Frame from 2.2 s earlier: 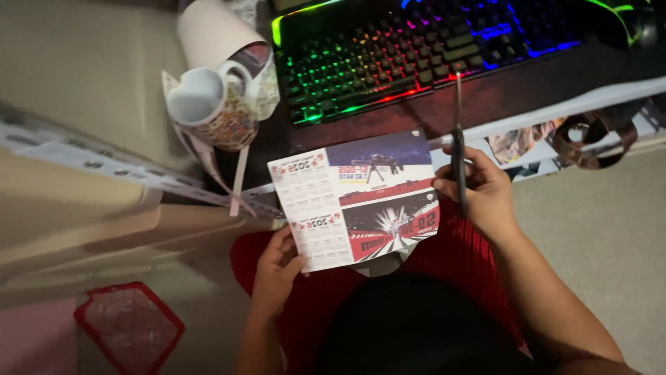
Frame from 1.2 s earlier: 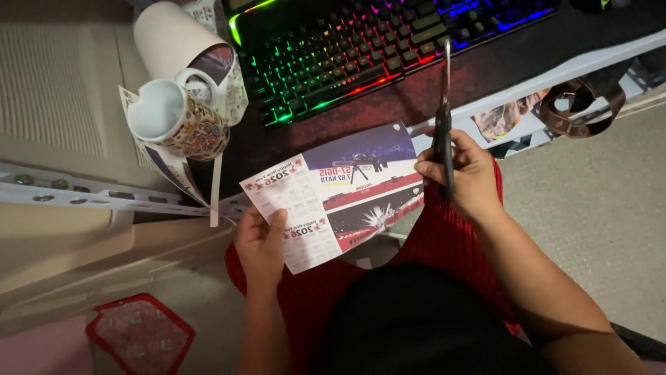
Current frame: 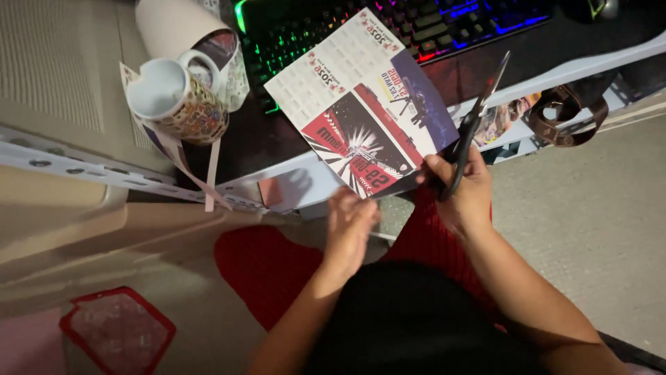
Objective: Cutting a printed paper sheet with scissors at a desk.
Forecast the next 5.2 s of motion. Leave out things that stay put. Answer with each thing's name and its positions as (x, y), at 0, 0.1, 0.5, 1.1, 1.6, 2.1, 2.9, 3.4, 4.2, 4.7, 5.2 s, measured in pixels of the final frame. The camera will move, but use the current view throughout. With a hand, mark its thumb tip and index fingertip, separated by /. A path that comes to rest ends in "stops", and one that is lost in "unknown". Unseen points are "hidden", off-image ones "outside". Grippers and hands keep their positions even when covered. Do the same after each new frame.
printed paper sheet with calendars and graphics: (361, 103) (359, 101) (351, 103) (357, 108) (361, 109) (365, 111) (352, 99) (352, 106) (373, 118) (379, 119) (373, 118)
black-handled scissors: (471, 123) (461, 126) (453, 207) (411, 218) (411, 218) (419, 216) (413, 206) (397, 214) (401, 203) (403, 202) (407, 203)
left hand: (375, 201)/(354, 188) (382, 204)/(375, 194) (361, 197)/(365, 187) (381, 185)/(387, 186) (379, 193)/(383, 199) (386, 200)/(389, 200) (370, 174)/(370, 177) (357, 176)/(360, 180) (377, 172)/(376, 182) (382, 183)/(377, 185) (365, 185)/(345, 159)
right hand: (426, 155)/(444, 151) (421, 158)/(438, 152) (443, 251)/(432, 212) (418, 255)/(395, 228) (417, 251)/(393, 221) (422, 252)/(403, 228) (407, 247)/(391, 220) (398, 254)/(381, 224) (401, 242)/(386, 217) (402, 241)/(388, 218) (407, 238)/(393, 221)

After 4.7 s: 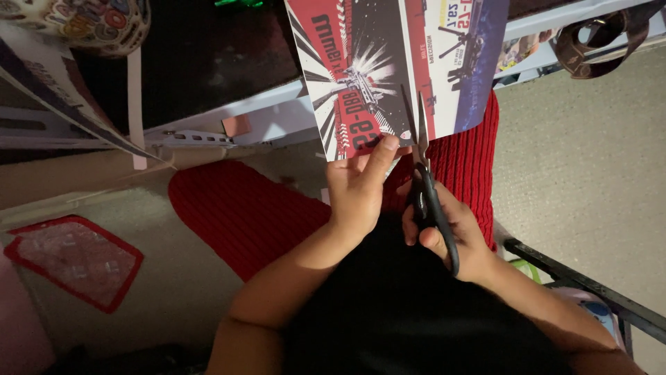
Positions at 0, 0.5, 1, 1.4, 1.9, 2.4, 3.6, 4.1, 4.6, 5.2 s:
black-handled scissors: (426, 179) (434, 184) (435, 190) (435, 187) stops
left hand: (395, 145)/(386, 147) (375, 153)/(347, 111) (385, 150)/(362, 115) stops
right hand: (424, 241)/(399, 195) (435, 242)/(406, 201) (433, 252)/(422, 232) (431, 247)/(421, 230) stops

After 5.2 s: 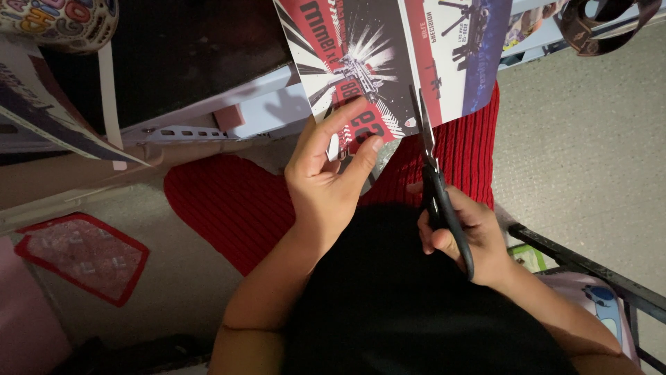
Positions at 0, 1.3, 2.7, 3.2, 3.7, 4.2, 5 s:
printed paper sheet with calendars and graphics: (401, 31) (401, 30) (398, 31) (401, 35) (399, 31) (394, 15) (393, 20)
left hand: (383, 138)/(361, 104) (384, 139)/(361, 104) (383, 140)/(360, 104) (385, 147)/(362, 111) (370, 135)/(347, 95) (363, 131)/(341, 79) (361, 130)/(339, 79)
right hand: (431, 241)/(424, 224) (429, 230)/(422, 222) (425, 223)/(421, 221) (426, 220)/(418, 218) (429, 225)/(411, 189) (432, 222)/(414, 190) (426, 221)/(409, 188)

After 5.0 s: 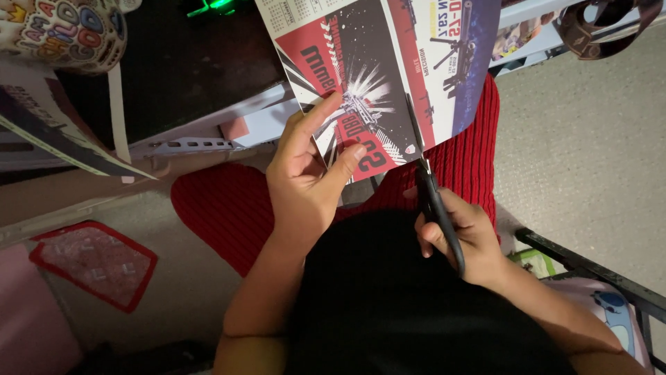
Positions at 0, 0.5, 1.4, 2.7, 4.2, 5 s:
printed paper sheet with calendars and graphics: (386, 42) (383, 36) (379, 34) (385, 41) (385, 46) (382, 65)
black-handled scissors: (427, 178) (423, 177) (423, 171) (424, 170) (423, 163) (423, 161)
left hand: (359, 145)/(336, 97) (356, 146)/(334, 98) (355, 150)/(331, 102) (362, 160)/(341, 110) (364, 164)/(338, 110) (353, 145)/(331, 89)
right hand: (424, 231)/(408, 198) (417, 223)/(408, 198) (412, 216)/(409, 200) (412, 215)/(406, 192) (411, 210)/(402, 183) (410, 212)/(402, 191)

